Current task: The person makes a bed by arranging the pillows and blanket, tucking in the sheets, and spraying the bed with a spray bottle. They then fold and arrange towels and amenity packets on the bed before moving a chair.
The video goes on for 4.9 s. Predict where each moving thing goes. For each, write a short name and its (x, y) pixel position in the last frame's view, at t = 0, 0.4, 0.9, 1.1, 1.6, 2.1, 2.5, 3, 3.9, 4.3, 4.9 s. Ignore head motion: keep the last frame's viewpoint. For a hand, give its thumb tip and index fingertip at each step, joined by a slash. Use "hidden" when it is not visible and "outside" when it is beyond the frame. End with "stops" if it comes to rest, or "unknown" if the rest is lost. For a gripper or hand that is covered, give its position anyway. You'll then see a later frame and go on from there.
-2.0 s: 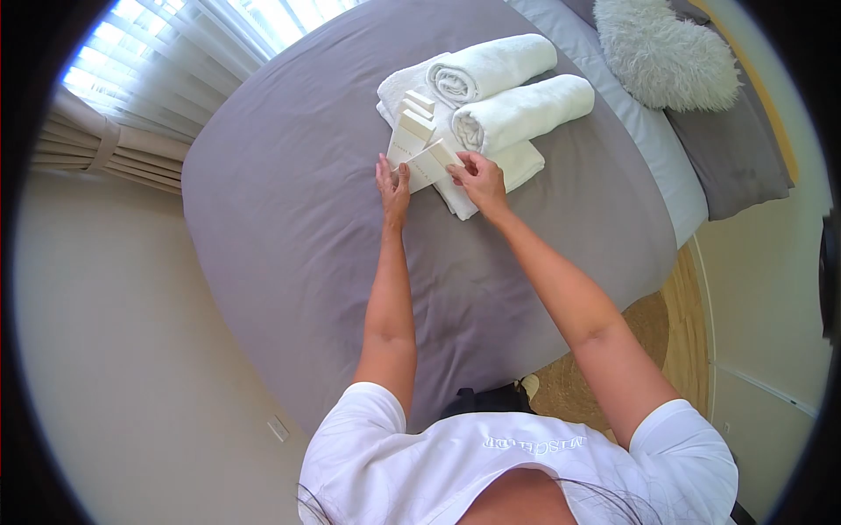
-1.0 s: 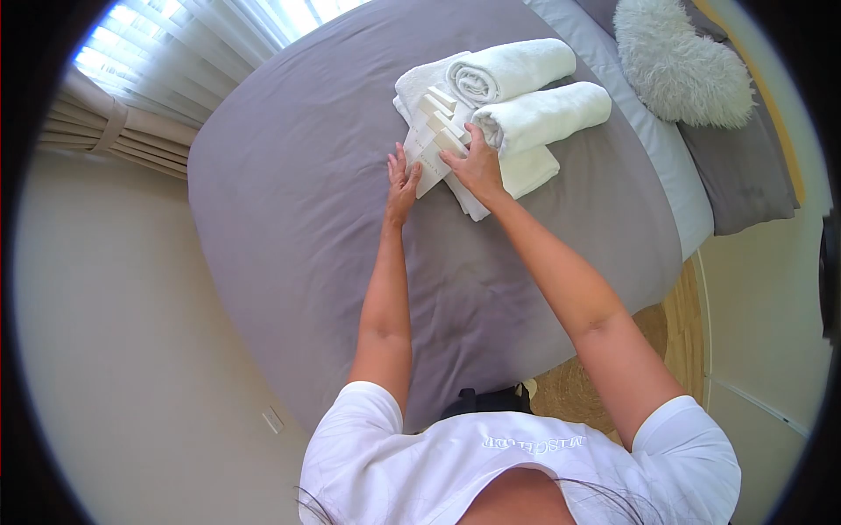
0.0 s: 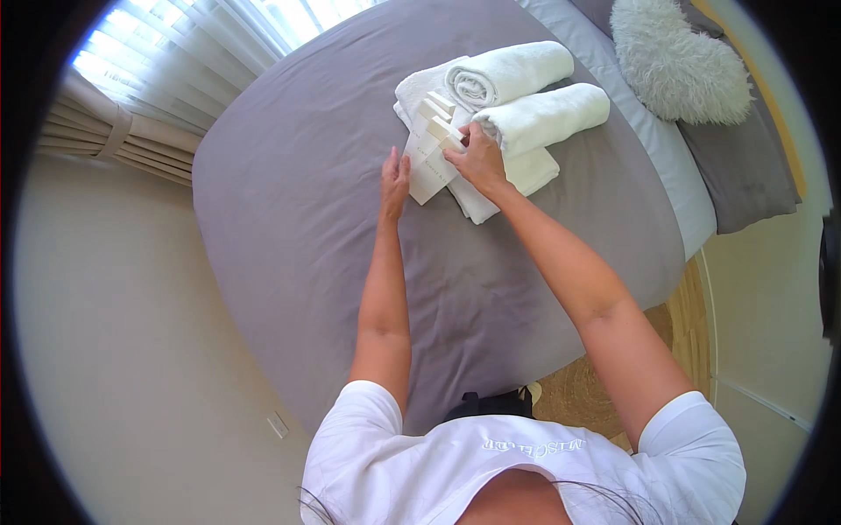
left hand: (405, 154)/(398, 145) (410, 124)/(421, 126) (409, 126)/(412, 125) (409, 127)/(413, 126) (401, 127)/(412, 128) (409, 128)/(420, 132) (420, 129)/(425, 127) (418, 130)/(424, 127) (428, 163)/(423, 136) stops
right hand: (444, 150)/(463, 133) (442, 153)/(464, 132) (438, 147)/(456, 125) (436, 145)/(455, 125) (433, 149)/(457, 118) (439, 147)/(458, 121) (442, 153)/(464, 135) (445, 153)/(469, 137) (442, 146)/(468, 122) (447, 165)/(461, 160) (448, 160)/(464, 154)

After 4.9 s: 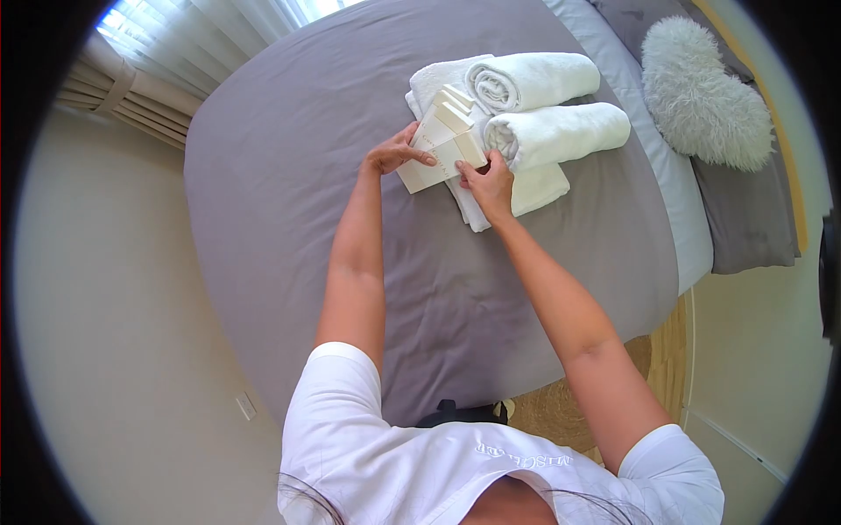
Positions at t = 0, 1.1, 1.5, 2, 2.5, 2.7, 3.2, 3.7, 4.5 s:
left hand: (434, 163)/(436, 126) (436, 166)/(427, 117) (439, 168)/(429, 116) (438, 168)/(426, 115) (440, 169)/(425, 114) (439, 171)/(422, 115) (437, 171)/(414, 117) (485, 310)/(487, 287) (518, 383)/(518, 379)
right hand: (457, 162)/(475, 159) (460, 100)/(471, 91) (462, 102)/(466, 92) (465, 161)/(476, 122) (464, 163)/(475, 122) (462, 166)/(483, 123) (458, 169)/(492, 125) (568, 324)/(582, 306) (552, 486)/(557, 483)

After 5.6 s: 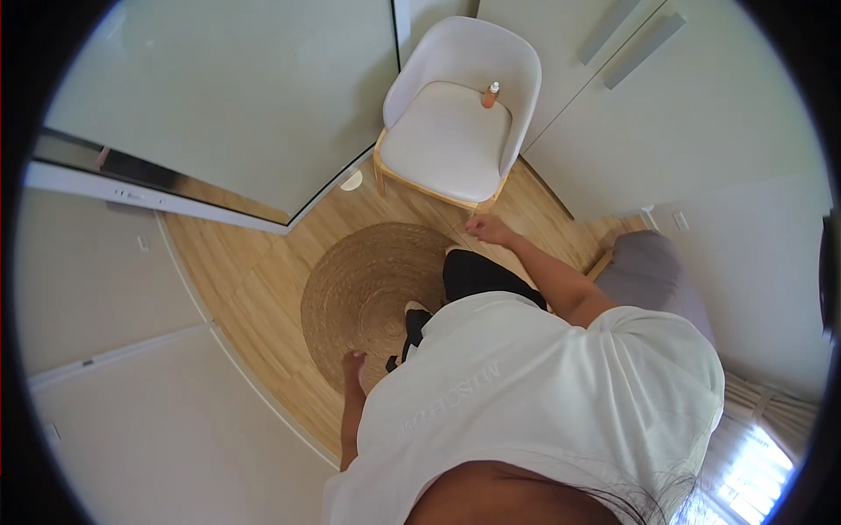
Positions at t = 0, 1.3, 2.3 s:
left hand: (365, 347)/(361, 348) (397, 89)/(388, 90) (384, 107)/(376, 109)
right hand: (469, 232)/(466, 227) (514, 134)/(525, 137) (513, 126)/(522, 127)

